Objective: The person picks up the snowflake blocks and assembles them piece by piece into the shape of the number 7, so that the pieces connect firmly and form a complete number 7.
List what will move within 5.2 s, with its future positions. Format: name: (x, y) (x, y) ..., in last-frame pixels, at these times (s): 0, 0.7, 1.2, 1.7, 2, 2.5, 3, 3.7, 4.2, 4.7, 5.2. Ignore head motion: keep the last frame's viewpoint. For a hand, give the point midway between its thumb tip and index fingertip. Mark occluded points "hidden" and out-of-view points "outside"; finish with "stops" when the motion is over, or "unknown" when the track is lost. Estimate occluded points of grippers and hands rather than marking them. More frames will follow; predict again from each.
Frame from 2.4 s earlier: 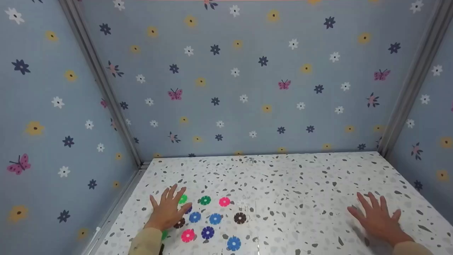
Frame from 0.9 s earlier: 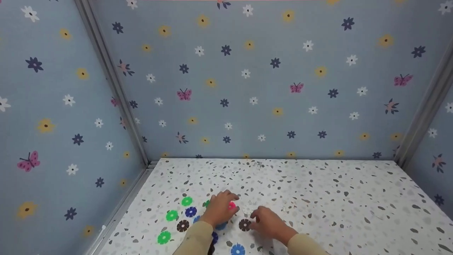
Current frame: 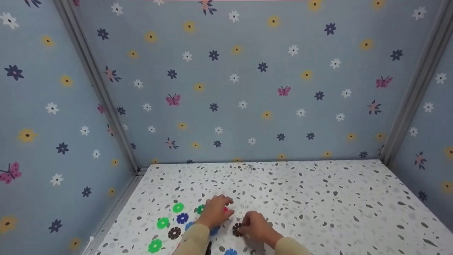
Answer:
brown snowflake block: (238, 229) (264, 216) (273, 216) (273, 215) (273, 215) (273, 215) (272, 217) (275, 219) stops
white snowflake block: hidden hidden hidden (244, 213) (248, 214) (259, 214) (264, 216) (269, 219) stops
left hand: (229, 203) (237, 206) (236, 210) (239, 206) (242, 208) (254, 210) (258, 212) (263, 217) (255, 211) (226, 203) (217, 206)
right hand: (237, 224) (262, 213) (270, 212) (269, 210) (270, 210) (269, 208) (267, 210) (271, 214) (273, 215) stops

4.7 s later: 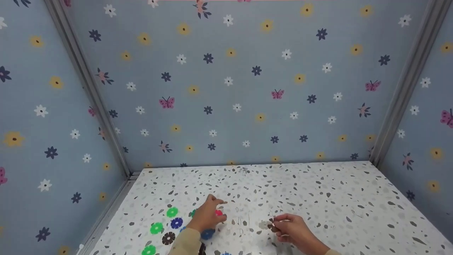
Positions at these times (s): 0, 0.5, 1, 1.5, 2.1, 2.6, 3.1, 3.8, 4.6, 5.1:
pink snowflake block: (219, 213) (217, 214) (219, 213) (223, 213) (239, 214) (249, 220) (253, 223) (258, 227) stops
left hand: (221, 207) (212, 210) (214, 210) (217, 208) (233, 207) (242, 212) (246, 216) (251, 221) (246, 218) (221, 218)

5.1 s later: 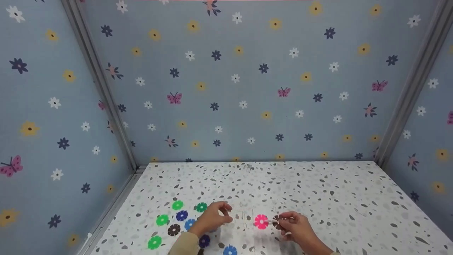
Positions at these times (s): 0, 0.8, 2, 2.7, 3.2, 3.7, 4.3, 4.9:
brown snowflake block: (278, 222) (279, 223) (279, 221) (278, 223) (281, 225) (281, 226) (274, 234) (276, 228)
pink snowflake block: (261, 222) (262, 223) (263, 220) (262, 223) (264, 224) (264, 223) (265, 217) (275, 210)
light blue snowflake block: (212, 227) (213, 228) (239, 220) (251, 222) (255, 224) (255, 222) (261, 208) (274, 200)
left hand: (226, 212) (207, 224) (234, 215) (246, 218) (249, 220) (250, 218) (243, 214) (225, 248)
right hand: (274, 215) (275, 216) (276, 214) (275, 216) (277, 219) (276, 222) (271, 231) (273, 227)

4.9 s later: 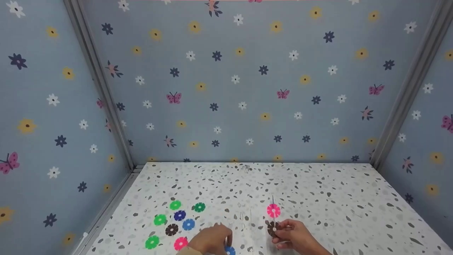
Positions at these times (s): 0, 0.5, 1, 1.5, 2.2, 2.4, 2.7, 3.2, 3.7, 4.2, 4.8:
light blue snowflake block: (273, 200) (272, 200) (271, 201) (269, 201) (265, 203) (265, 203) (263, 204) (266, 203) (268, 204) (269, 205) (275, 204)
light blue snowflake block: (230, 251) (231, 248) (240, 232) (249, 228) (258, 232) (258, 231) (260, 231) (262, 232) (261, 232) (259, 233) (265, 231)
left hand: (224, 248) (225, 246) (240, 233) (246, 227) (254, 230) (255, 229) (256, 228) (258, 229) (258, 230) (243, 224) (203, 200)

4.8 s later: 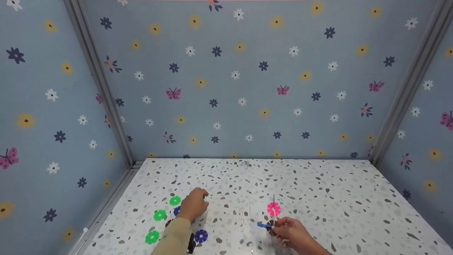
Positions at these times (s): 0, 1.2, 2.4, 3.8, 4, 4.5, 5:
brown snowflake block: (273, 227) (275, 229) (278, 228) (281, 229) (281, 229) (284, 227) (282, 225)
white snowflake block: (273, 218) (275, 220) (279, 218) (282, 219) (282, 219) (284, 216) (280, 215)
pink snowflake block: (274, 209) (275, 210) (279, 209) (282, 210) (283, 210) (284, 207) (277, 206)
light blue snowflake block: (274, 199) (275, 200) (279, 198) (282, 199) (283, 199) (283, 195) (275, 195)
light blue snowflake block: (264, 226) (266, 228) (269, 227) (273, 229) stops
dark green snowflake block: hidden (211, 206) (257, 225) (263, 227) (265, 226) (267, 225) (267, 229)
left hand: (203, 195) (207, 199) (252, 218) (258, 219) stops
right hand: (269, 224) (270, 225) (275, 224) (278, 226) (279, 225) (280, 222) (278, 219)

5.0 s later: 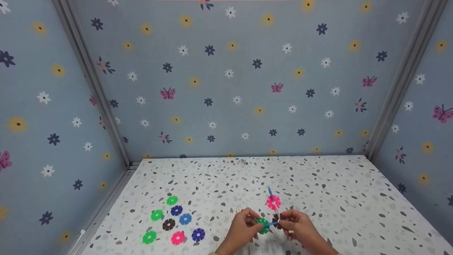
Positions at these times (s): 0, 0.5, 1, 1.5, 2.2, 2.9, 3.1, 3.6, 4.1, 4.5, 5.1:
brown snowflake block: (278, 222) (281, 223) (283, 225) (281, 226) (279, 229) (279, 230) (279, 230) (279, 231) (280, 231) (277, 233) (275, 214)
white snowflake block: (276, 212) (276, 214) (278, 218) (274, 222) (272, 228) (271, 228) (271, 228) (270, 228) (273, 227) (270, 227) (266, 212)
pink snowflake block: (273, 203) (271, 206) (270, 213) (266, 218) (263, 227) (261, 226) (262, 226) (261, 227) (263, 224) (262, 222) (257, 211)
light blue snowflake block: (270, 192) (265, 197) (262, 206) (257, 214) (253, 226) (251, 224) (251, 224) (252, 226) (255, 221) (255, 218) (249, 209)
light blue snowflake block: (272, 224) (277, 228) (282, 233) (283, 234) (282, 237) (280, 238) (281, 238) (280, 239) (281, 239) (277, 240) (274, 224)
dark green snowflake block: (263, 226) (269, 233) (277, 240) (281, 244) (284, 248) (280, 248) (281, 248) (280, 249) (280, 250) (274, 251) (273, 235)
dark blue snowflake block: (198, 234) (198, 234) (199, 235) (201, 235) (234, 220) (239, 223) (240, 223) (241, 224) (245, 220) (246, 214) (240, 207)
left hand: (256, 218) (251, 219) (205, 226) (194, 231) (230, 215) (235, 217) (234, 216) (235, 217) (240, 214) (241, 206) (235, 199)
right hand: (274, 216) (275, 215) (277, 216) (274, 217) (272, 220) (272, 221) (273, 221) (272, 222) (274, 222) (270, 224) (270, 224)

